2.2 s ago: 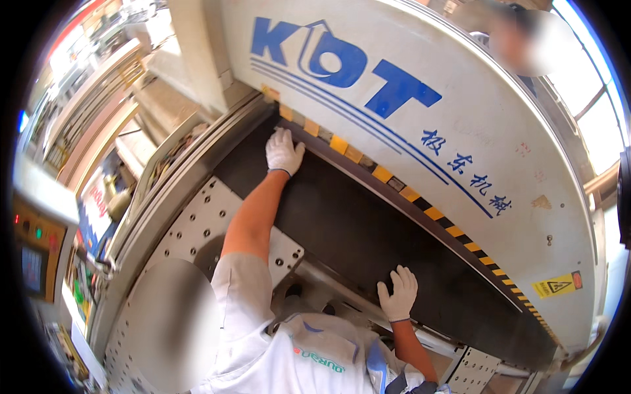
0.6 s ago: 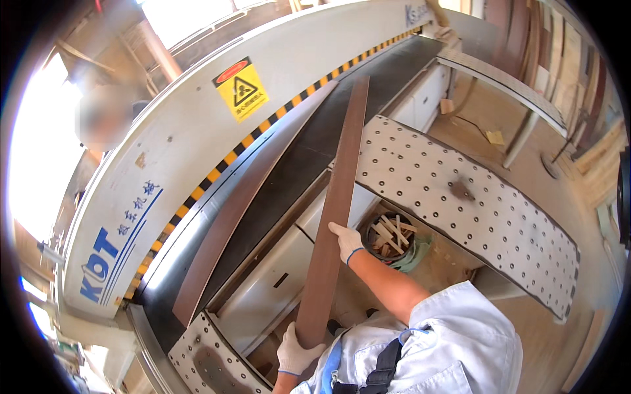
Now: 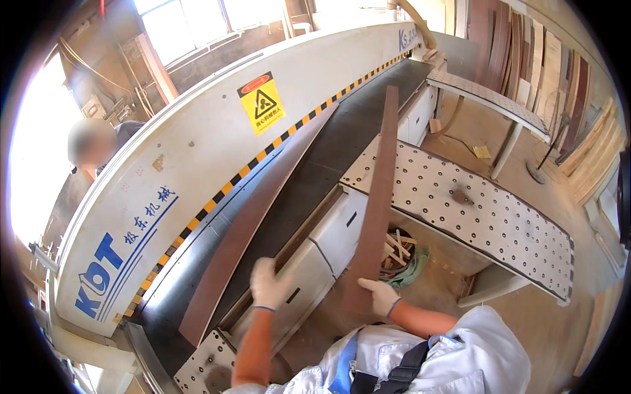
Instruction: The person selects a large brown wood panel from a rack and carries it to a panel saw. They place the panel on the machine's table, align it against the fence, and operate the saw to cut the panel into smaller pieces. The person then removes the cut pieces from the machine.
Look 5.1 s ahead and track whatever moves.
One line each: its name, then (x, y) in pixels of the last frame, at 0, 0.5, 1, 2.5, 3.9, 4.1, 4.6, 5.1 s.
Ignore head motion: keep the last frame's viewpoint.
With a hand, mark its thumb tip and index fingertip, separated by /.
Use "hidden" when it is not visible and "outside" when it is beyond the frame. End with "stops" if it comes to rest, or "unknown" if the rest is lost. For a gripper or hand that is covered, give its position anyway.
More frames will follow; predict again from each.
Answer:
narrow brown wood strip: (381, 187) (400, 173) (436, 144) (460, 121) stops
narrow brown wood strip: (251, 215) (275, 196) (348, 172) (439, 140) hidden hidden hidden hidden
left hand: (287, 279)/(269, 263) (243, 304)/(222, 278) (347, 247)/(322, 228) (331, 348)/(312, 351) outside outside outside outside
right hand: (361, 288)/(354, 281) (395, 243)/(389, 238) (451, 191)/(447, 191) (456, 160)/(457, 154) (196, 331)/(193, 314) (220, 335)/(216, 317) (239, 328)/(235, 308) (249, 362)/(237, 348)

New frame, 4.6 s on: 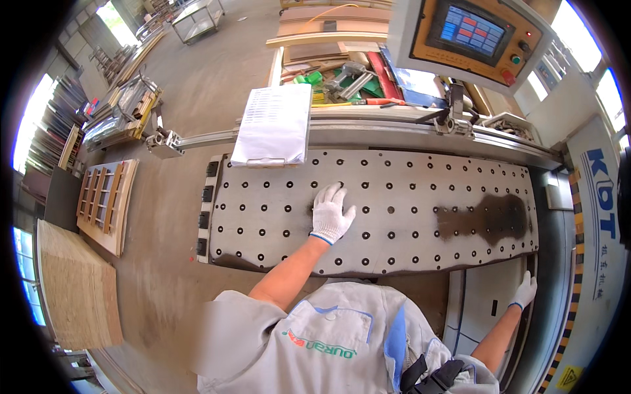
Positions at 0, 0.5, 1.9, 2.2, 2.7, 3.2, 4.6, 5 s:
long brown wood plank: hidden (505, 189) (423, 219) (373, 210) (370, 199) (355, 202) (284, 194) (271, 190)
long brown wood plank: hidden hidden hidden hidden hidden (355, 243) (292, 227) (287, 230)
left hand: (352, 208)/(345, 191) (416, 227)/(405, 194) (229, 242)/(234, 201) (167, 236)/(173, 201) (168, 229)/(172, 195) (164, 259)/(165, 227) (176, 200)/(178, 202) (156, 142)/(167, 142)
right hand: (528, 271)/(532, 276) (513, 256)/(521, 254) (392, 233)/(423, 230) (291, 255)/(315, 236) (308, 229)/(310, 187) (300, 271)/(298, 232) (351, 251)/(374, 225) (358, 154)/(370, 146)

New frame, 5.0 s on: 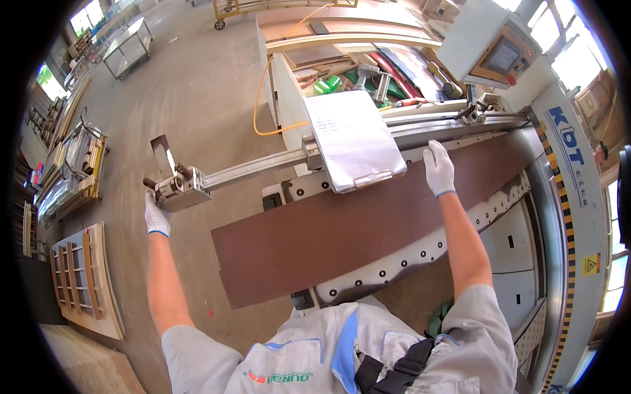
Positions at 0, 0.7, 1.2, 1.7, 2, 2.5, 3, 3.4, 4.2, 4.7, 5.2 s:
long brown wood plank: (389, 202) (389, 202) (389, 202) (389, 202) (390, 195) (429, 171) (436, 162) (438, 164) (421, 161) stops
long brown wood plank: (399, 234) (399, 234) (399, 234) (399, 234) (401, 229) (435, 202) (448, 191) (446, 194) (434, 190) stops
metal sliding fence stop: (180, 189) (210, 186) (268, 171) (273, 162) (273, 162) (273, 162) (273, 150) (271, 158) stops
left hand: (145, 193)/(158, 189) (175, 179)/(188, 180) (226, 161)/(239, 163) (221, 203)/(211, 198) (231, 262)/(213, 251) (331, 231)/(303, 211) (267, 106)/(243, 98) (287, 199)/(287, 197) (365, 240)/(345, 204) (362, 234)/(341, 203) (287, 177)/(269, 183)
right hand: (425, 152)/(430, 143) (402, 121)/(403, 118) (401, 122)/(402, 118) (406, 126)/(415, 119) (405, 221)/(427, 211) (424, 193)/(443, 182) (399, 193)/(416, 179) (400, 191)/(416, 177) (402, 227)/(403, 185) unknown

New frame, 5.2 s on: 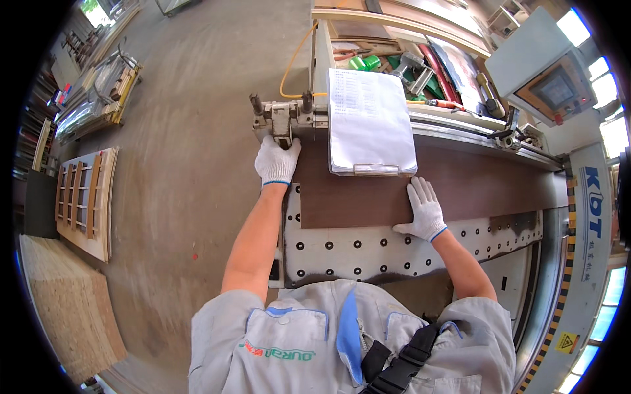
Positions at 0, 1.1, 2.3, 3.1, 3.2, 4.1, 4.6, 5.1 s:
long brown wood plank: (439, 164) (439, 164) (434, 176) (430, 168) (431, 167) (438, 159) stops
long brown wood plank: (442, 202) (442, 202) (436, 215) (429, 206) (429, 204) (430, 202) (435, 202) (453, 195)
left hand: (296, 142)/(277, 144) (281, 157)/(282, 149) (284, 153)/(291, 158) (284, 149)/(282, 144) (283, 155)/(273, 150) (300, 229)/(276, 190) (290, 207)/(273, 176) (262, 197)/(249, 172)
right hand: (397, 226)/(412, 184) (372, 224)/(397, 182) (332, 209)/(359, 172) (345, 232)/(367, 187) (345, 227)/(368, 182) (339, 230)/(369, 186) (407, 207)/(442, 200) (443, 204)/(467, 210)

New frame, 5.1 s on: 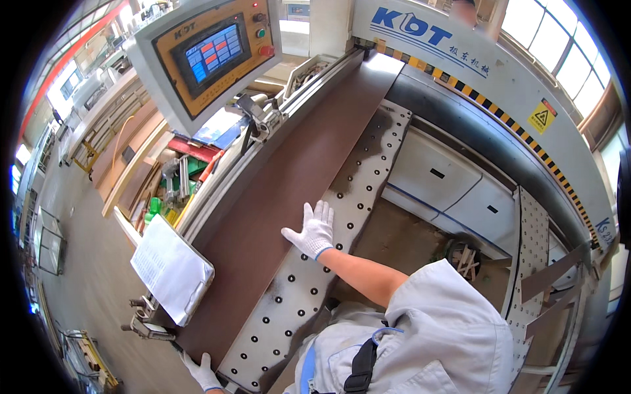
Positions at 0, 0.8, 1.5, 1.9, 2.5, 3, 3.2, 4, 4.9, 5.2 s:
left hand: (204, 357)/(183, 351) (210, 355)/(187, 349) (285, 264)/(244, 252) (286, 263)/(244, 254) (283, 263)/(242, 255) (286, 258)/(245, 250) (284, 257)/(243, 248) (214, 329)/(188, 329) (196, 304)/(186, 305) (200, 313)/(190, 313)
right hand: (286, 231)/(312, 203) (288, 222)/(314, 197) (269, 100)/(282, 73) (248, 56)/(265, 34) (220, 84)/(221, 63) (272, 230)/(267, 202) (267, 230)/(264, 200) (254, 250)/(260, 215) stops

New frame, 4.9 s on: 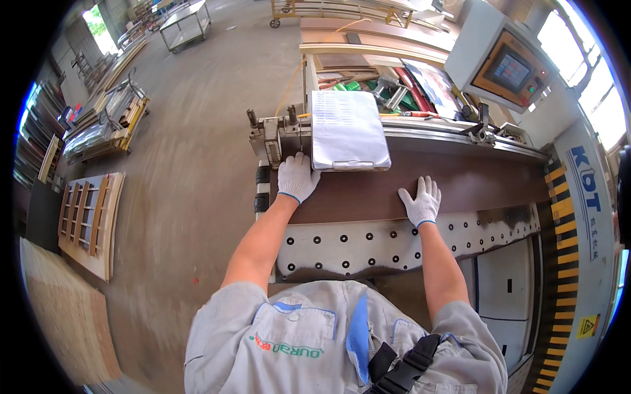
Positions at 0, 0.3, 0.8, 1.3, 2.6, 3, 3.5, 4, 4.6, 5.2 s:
long brown wood plank: (419, 169) (419, 169) (419, 169) (419, 169) (402, 175) (400, 178) (405, 212) (424, 213) (424, 220) (427, 243)
long brown wood plank: (422, 200) (422, 200) (422, 200) (422, 200) (406, 210) (404, 213) (412, 246) (429, 247) (435, 242) (431, 258)
left hand: (316, 171)/(305, 163) (310, 180)/(302, 171) (283, 179)/(271, 174) (284, 179)/(271, 173) (276, 175)/(264, 180) (274, 182)/(260, 187) (285, 229)/(265, 219) (315, 256)/(307, 214) (291, 237)/(293, 234) (274, 282)/(261, 265)
right hand: (402, 191)/(424, 178) (402, 191)/(424, 178) (401, 190)/(423, 177) (401, 191)/(423, 178) (386, 184)/(403, 163) (387, 189)/(404, 168) (394, 225)/(412, 202) (374, 277)/(387, 278) (354, 268)/(350, 278) (340, 289)/(341, 282)

